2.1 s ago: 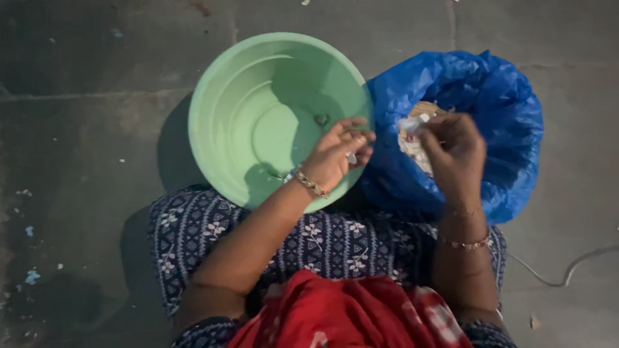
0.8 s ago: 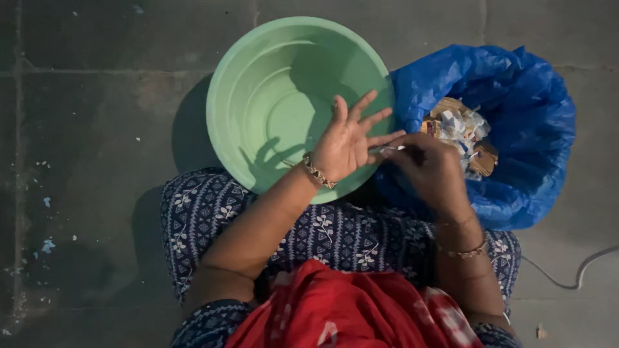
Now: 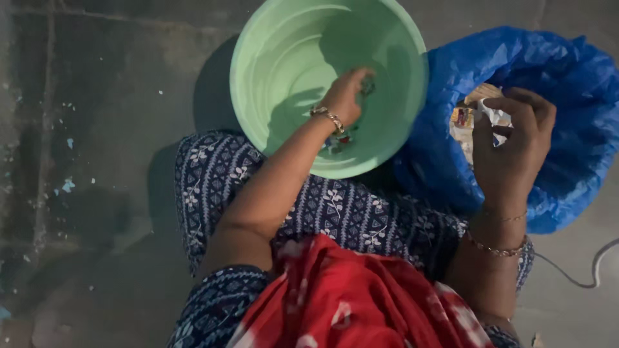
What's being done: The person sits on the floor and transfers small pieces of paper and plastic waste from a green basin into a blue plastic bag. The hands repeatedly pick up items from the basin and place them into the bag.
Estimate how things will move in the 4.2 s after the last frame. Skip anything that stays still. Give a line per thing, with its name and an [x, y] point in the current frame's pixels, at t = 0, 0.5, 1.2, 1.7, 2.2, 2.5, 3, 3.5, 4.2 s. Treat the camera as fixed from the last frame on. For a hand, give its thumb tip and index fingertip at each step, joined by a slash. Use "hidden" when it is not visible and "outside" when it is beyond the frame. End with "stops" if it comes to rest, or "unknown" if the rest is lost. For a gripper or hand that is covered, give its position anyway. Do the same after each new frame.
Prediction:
blue and white wrapper scrap: [334, 144] [342, 138] [353, 129] [405, 147] [430, 144] [440, 152] [437, 157] [423, 156] [441, 136]
beige paper scrap: hidden hidden [364, 110] [428, 132] [522, 134] hidden hidden hidden hidden
small white paper strip: hidden hidden hidden hidden [430, 122] [437, 137] [440, 136] hidden hidden
left hand: [359, 105]/[373, 73] [334, 149]/[342, 132] [364, 113]/[363, 110] [412, 133]/[419, 127] [418, 132]/[426, 125] [422, 151]/[426, 144] [423, 142]/[430, 137] [413, 138]/[418, 133] [414, 124]/[419, 120]
right hand: [480, 116]/[488, 106] [465, 115]/[473, 106] [467, 115]/[476, 110] [443, 139]/[453, 129] [512, 127]/[523, 123] [443, 145]/[445, 131] [451, 139]/[451, 136] [441, 142]/[440, 139] [444, 147]/[459, 125]

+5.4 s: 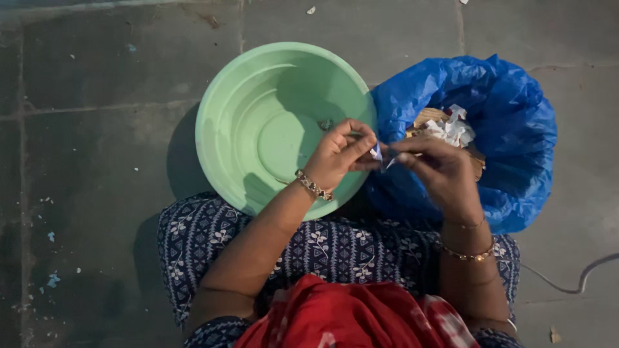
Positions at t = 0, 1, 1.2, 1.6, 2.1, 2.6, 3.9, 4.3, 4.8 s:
square white paper scrap: hidden hidden hidden hidden hidden hidden [473, 133] [472, 143] [470, 159]
folded silvery plastic wrapper: hidden hidden hidden hidden hidden hidden [354, 146] [362, 147] [373, 148]
left hand: [370, 139]/[372, 138] [348, 129]/[337, 108] [322, 155]/[328, 141] [322, 171]/[324, 165] [336, 167]/[338, 167] [355, 161]/[354, 158] [358, 131]/[365, 128] [376, 167]/[386, 147] [380, 184]/[397, 148]
right hand: [400, 158]/[397, 147] [466, 126]/[468, 121] [467, 129]/[476, 110] [435, 129]/[445, 110] [427, 126]/[434, 114] [426, 127]/[433, 115] [492, 141]/[491, 135] [464, 144]/[467, 134] [393, 183]/[391, 174]

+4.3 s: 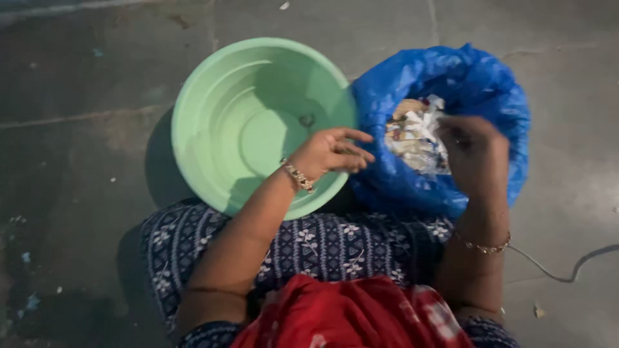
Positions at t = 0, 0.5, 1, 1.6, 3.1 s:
square white paper scrap: [449, 132] [447, 147] [447, 147] [447, 147] hidden
folded silvery plastic wrapper: [344, 142] [354, 142] [366, 143] [353, 139] [441, 110]
left hand: [358, 161]/[367, 141] [363, 178]/[378, 141] [361, 158]/[367, 139] [360, 149]/[359, 129] [338, 125]/[345, 123]
right hand: [442, 133]/[445, 123] [376, 176]/[372, 167] [387, 147]/[393, 143] [367, 157]/[382, 138] [445, 125]/[445, 107]

